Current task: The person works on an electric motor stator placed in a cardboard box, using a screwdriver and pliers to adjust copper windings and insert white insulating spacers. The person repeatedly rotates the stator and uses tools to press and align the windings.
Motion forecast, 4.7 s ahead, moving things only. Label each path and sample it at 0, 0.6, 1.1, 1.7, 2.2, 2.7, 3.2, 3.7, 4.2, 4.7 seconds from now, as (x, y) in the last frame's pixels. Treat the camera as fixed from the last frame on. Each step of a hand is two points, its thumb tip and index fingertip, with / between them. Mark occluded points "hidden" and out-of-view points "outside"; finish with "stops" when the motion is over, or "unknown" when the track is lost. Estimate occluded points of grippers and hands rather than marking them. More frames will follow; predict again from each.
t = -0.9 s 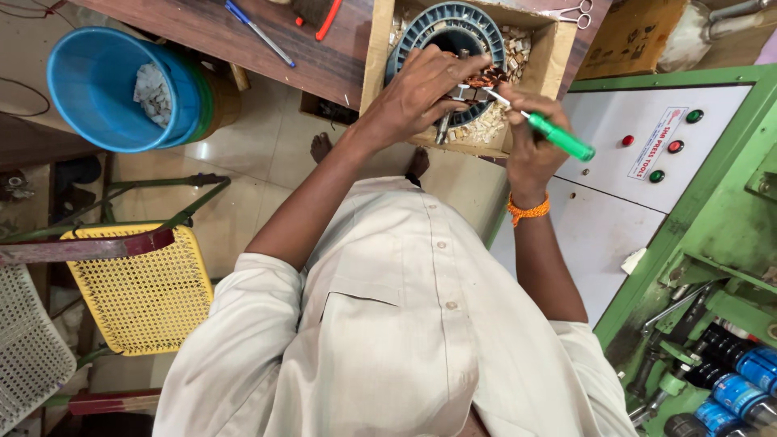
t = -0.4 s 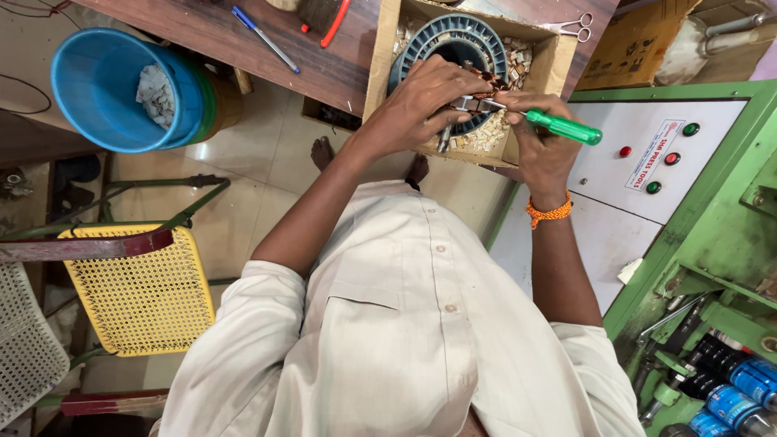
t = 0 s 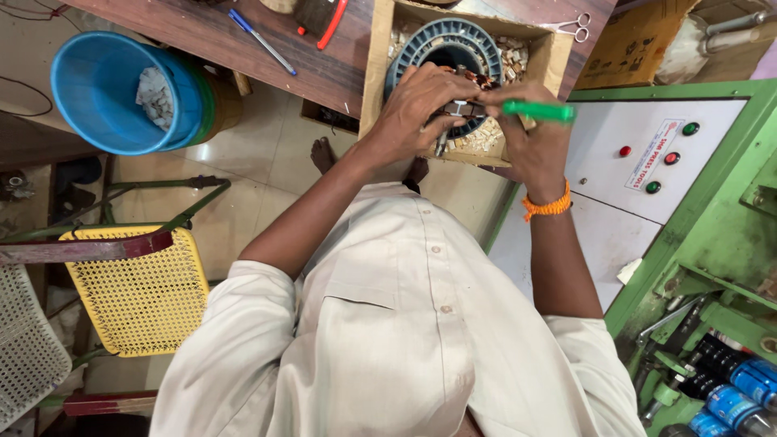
green-handled screwdriver: (521, 109) (518, 93) (544, 119) (510, 140) (496, 150) (522, 122) (513, 109) (558, 118) (518, 118) (523, 93)
left hand: (463, 123)/(476, 90) (464, 122)/(474, 88) (438, 115)/(460, 84) (445, 123)/(472, 70) (451, 116)/(465, 83) (452, 120)/(464, 81) (457, 118)/(468, 86) (464, 127)/(485, 83) (462, 123)/(482, 87) (458, 122)/(479, 85)
right hand: (488, 102)/(490, 97) (485, 97)/(490, 91) (503, 107)/(509, 101) (478, 122)/(484, 117) (465, 126)/(472, 122) (487, 110)/(493, 106) (480, 98)/(484, 93) (526, 108)/(531, 104) (487, 109)/(490, 106) (492, 94)/(493, 91)

